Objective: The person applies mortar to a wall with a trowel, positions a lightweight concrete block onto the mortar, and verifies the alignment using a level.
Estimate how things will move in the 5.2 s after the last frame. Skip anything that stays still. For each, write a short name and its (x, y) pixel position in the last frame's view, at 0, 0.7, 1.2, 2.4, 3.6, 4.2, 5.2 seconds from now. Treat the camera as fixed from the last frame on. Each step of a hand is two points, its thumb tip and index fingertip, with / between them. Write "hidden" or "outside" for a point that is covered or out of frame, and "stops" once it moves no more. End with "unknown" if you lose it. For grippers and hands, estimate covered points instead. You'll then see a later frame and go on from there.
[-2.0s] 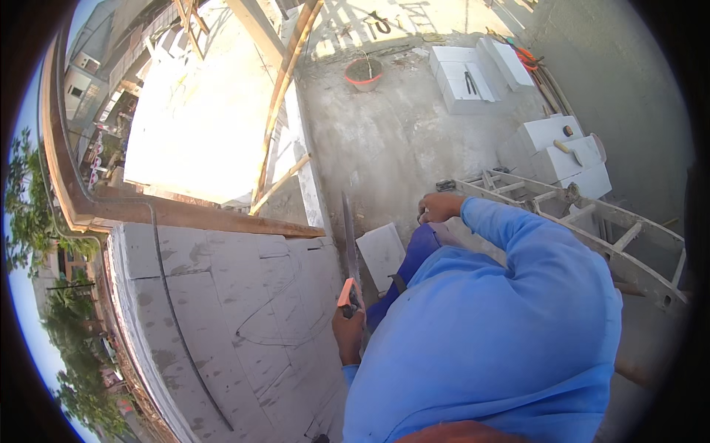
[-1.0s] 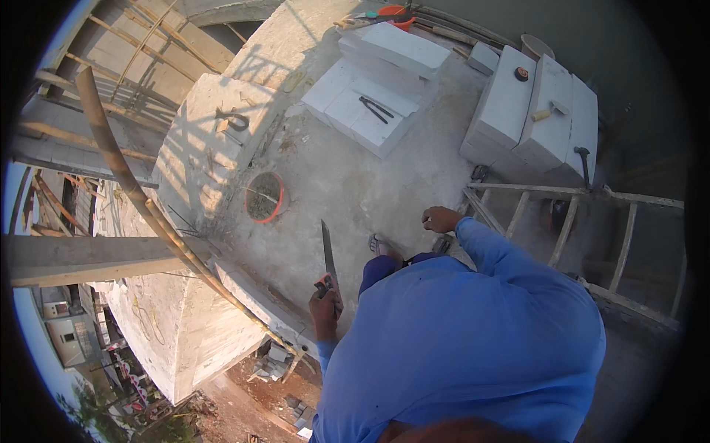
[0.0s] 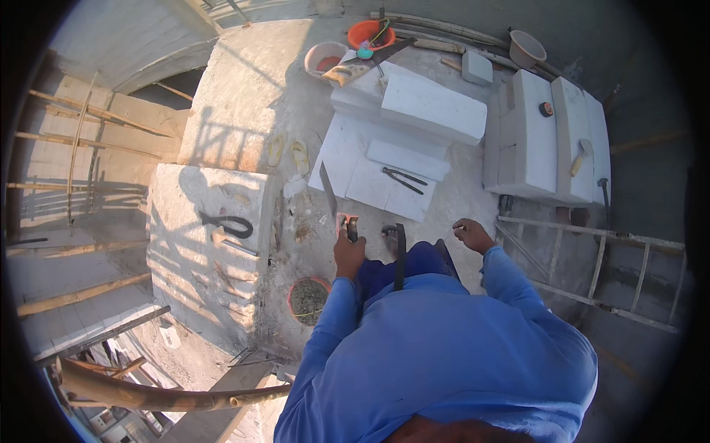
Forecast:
hand saw with orange and black handle: (335, 203) (340, 163) (336, 160) (336, 160) (336, 160) (336, 160) hidden
trowel with wooden handle: hidden hidden (233, 197) (233, 197) (232, 198) (289, 228) (533, 355)
left hand: (362, 239)/(348, 225) (372, 186)/(364, 178) (331, 270)/(323, 271) (262, 236)/(263, 238) (254, 209)/(253, 212) (299, 250)/(308, 241) (517, 360)/(523, 358)
right hand: (455, 232)/(455, 230) (454, 323)/(454, 323) (453, 267)/(452, 268) (395, 246)/(407, 248) (371, 239)/(382, 242) (334, 259)/(335, 230) (506, 329)/(512, 328)

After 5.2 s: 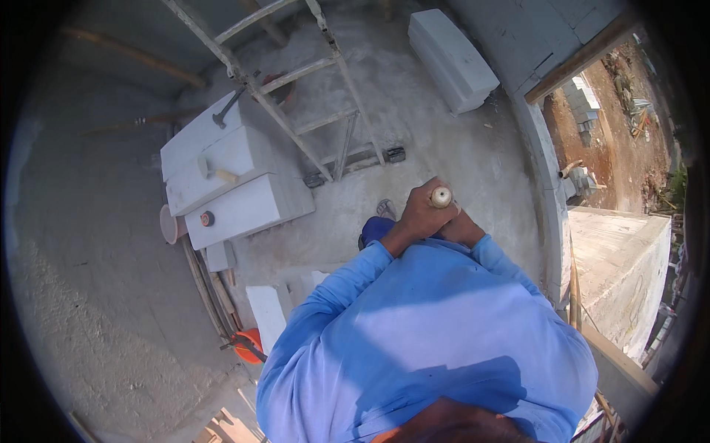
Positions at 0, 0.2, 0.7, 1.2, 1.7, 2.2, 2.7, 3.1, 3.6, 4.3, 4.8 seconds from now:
trowel with wooden handle: (440, 198) (460, 148) outside hidden hidden hidden hidden hidden hidden hidden hidden
left hand: (456, 207)/(450, 197) (475, 162)/(469, 150) (466, 8)/(463, 5) outside unknown
right hand: (426, 224)/(422, 210) (436, 180)/(438, 162) (558, 3)/(564, 8) unknown

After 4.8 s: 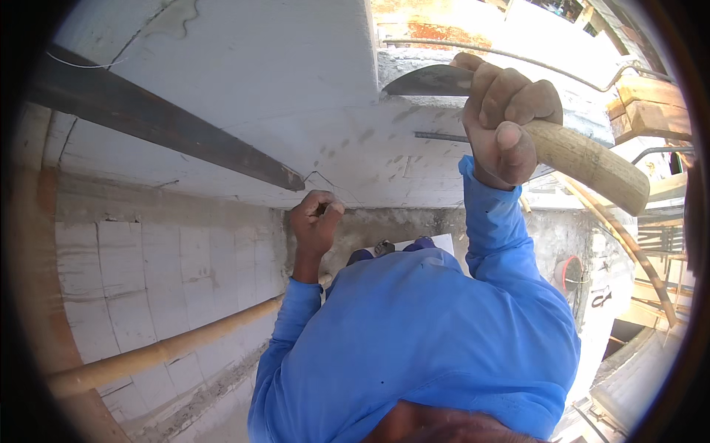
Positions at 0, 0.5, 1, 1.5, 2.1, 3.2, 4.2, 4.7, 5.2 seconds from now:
trowel with wooden handle: (505, 116) (579, 138) (573, 127) (548, 90) (626, 69) (527, 40) (612, 65) (607, 89) (623, 105)
left hand: (336, 205)/(335, 203) (350, 201)/(347, 199) (360, 199)/(359, 196) (544, 163)/(495, 47) unknown
right hand: (497, 141)/(507, 119) (568, 183)/(575, 137) (530, 141)/(547, 126) (549, 85)/(567, 88) (614, 92)/(620, 83) (530, 64)/(530, 73) unknown

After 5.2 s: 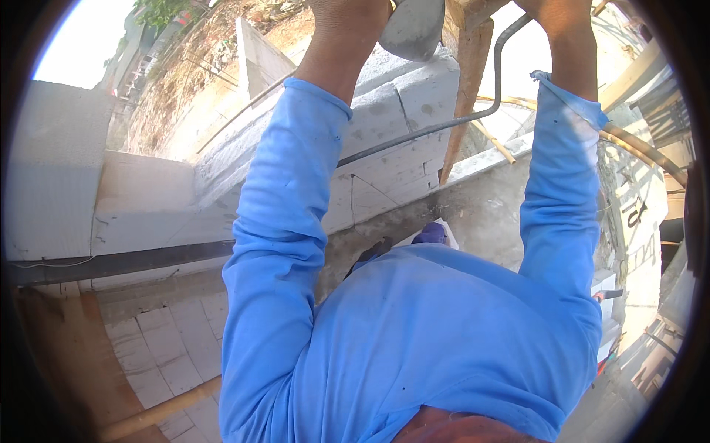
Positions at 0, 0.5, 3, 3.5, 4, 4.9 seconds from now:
trowel with wooden handle: (402, 17) (374, 11) (235, 99) (287, 61) (309, 70) (309, 57)
left hand: outside outside (214, 43)/(210, 62) outside (315, 30)/(342, 17) (317, 97)/(311, 87)

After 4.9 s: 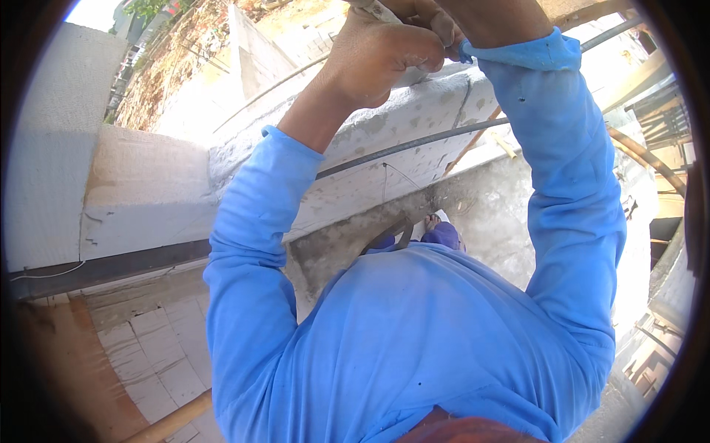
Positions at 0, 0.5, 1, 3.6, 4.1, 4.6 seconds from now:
trowel with wooden handle: (394, 28) (390, 24) (235, 86) (243, 107) (555, 126) (654, 178)
left hand: (391, 73)/(394, 61) (383, 68)/(375, 69) (275, 115)/(291, 99) (249, 122)/(228, 139) (311, 31)/(293, 53) (390, 99)/(338, 124)

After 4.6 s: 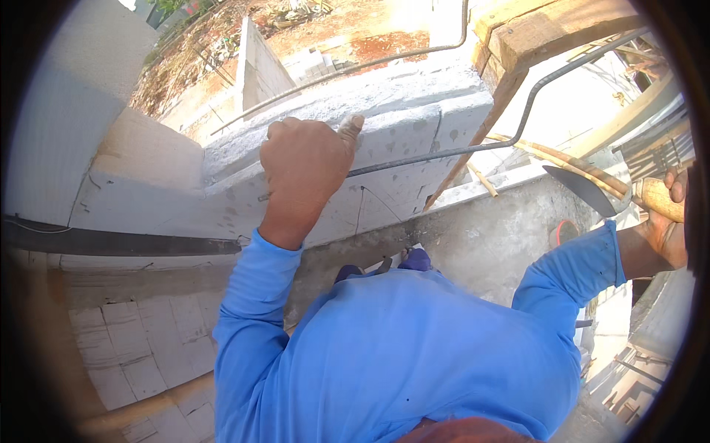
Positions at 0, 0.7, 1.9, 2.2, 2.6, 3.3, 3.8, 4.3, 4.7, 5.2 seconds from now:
trowel with wooden handle: (627, 195) (624, 159) (370, 61) (394, 37) (418, 26) (400, 18) (403, 13) (381, 15) (410, 14) (430, 36)
left hand: (361, 126)/(314, 146) (348, 123)/(322, 135) (197, 198)/(324, 32) (208, 18)/outside outside outside outside outside outside outside

